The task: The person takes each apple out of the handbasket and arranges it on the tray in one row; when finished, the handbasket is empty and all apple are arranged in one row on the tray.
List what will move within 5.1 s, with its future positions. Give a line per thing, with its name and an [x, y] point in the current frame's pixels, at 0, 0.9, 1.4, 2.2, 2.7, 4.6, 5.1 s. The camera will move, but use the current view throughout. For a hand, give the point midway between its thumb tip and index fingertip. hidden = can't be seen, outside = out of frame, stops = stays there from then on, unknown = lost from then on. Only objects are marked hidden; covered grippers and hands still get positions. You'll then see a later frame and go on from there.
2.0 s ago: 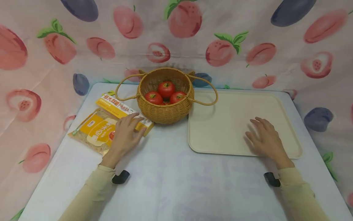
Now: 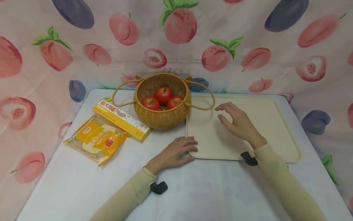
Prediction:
right hand: [218, 114] [190, 100] [177, 98] [169, 99] [170, 103] unknown

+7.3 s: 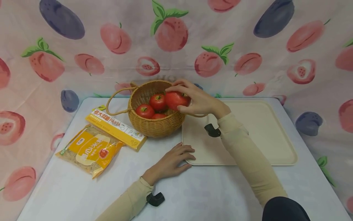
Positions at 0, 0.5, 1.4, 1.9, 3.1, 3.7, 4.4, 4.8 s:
red apple: [176, 100] [185, 103] [199, 111] [205, 115] [212, 126] [210, 133] stops
right hand: [173, 100] [182, 103] [196, 110] [200, 114] [209, 125] [207, 133] stops

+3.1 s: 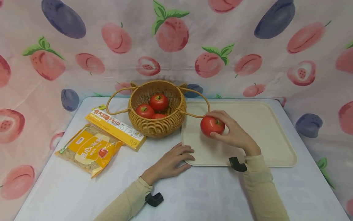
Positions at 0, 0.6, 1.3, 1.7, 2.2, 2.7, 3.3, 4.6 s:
red apple: [212, 126] [210, 133] [209, 133] stops
right hand: [209, 125] [206, 134] [205, 133] [205, 133] [205, 128] [203, 122] [191, 118] [166, 112]

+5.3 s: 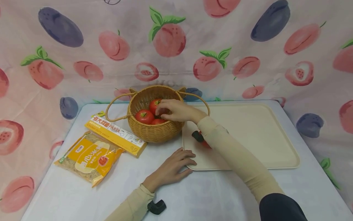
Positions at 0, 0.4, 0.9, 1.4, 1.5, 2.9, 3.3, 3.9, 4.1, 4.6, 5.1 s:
red apple: [158, 122] [158, 122] [158, 122] [158, 122] [158, 122] hidden hidden hidden [155, 116] [156, 114] [161, 110]
right hand: [160, 116] [158, 117] [157, 119] [153, 124] [153, 125] unknown

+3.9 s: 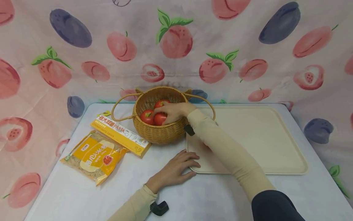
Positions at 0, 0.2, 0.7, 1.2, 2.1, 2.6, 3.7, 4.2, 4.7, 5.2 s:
red apple: hidden [161, 117] [162, 115] [166, 112] [171, 111] [177, 111] [194, 116] [203, 119] [212, 123] [218, 128]

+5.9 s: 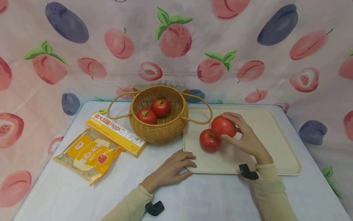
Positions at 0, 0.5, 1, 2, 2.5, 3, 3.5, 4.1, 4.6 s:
red apple: [223, 127] [228, 130] [231, 131] [231, 138] [230, 138] [228, 139] stops
right hand: [222, 127] [226, 129] [228, 131] [226, 138] [225, 137] [223, 139] [221, 138] [220, 129] [211, 124]

